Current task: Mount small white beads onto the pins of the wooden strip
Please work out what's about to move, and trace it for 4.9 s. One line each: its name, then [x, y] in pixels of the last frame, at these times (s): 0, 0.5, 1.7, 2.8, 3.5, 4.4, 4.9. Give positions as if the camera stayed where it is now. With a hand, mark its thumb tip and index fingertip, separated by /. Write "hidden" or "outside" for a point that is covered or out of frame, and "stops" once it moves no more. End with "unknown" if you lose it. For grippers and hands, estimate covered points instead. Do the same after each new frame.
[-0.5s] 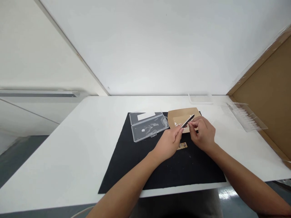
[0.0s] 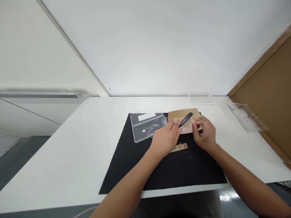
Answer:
black nail file: [185, 120] [186, 124] [186, 123] [186, 122] [184, 123] [176, 117] [178, 117]
left hand: [181, 129]/[180, 120] [182, 131]/[182, 124] [179, 131]/[181, 123] [180, 130]/[181, 123] [182, 129]/[177, 121] [171, 125]/[171, 121] [172, 125]/[173, 122]
right hand: [193, 124]/[195, 126] [191, 123]/[193, 126] [192, 122]/[194, 126] [191, 123]/[193, 126] [194, 122]/[195, 124] [186, 132]/[188, 133] [185, 133]/[188, 135]

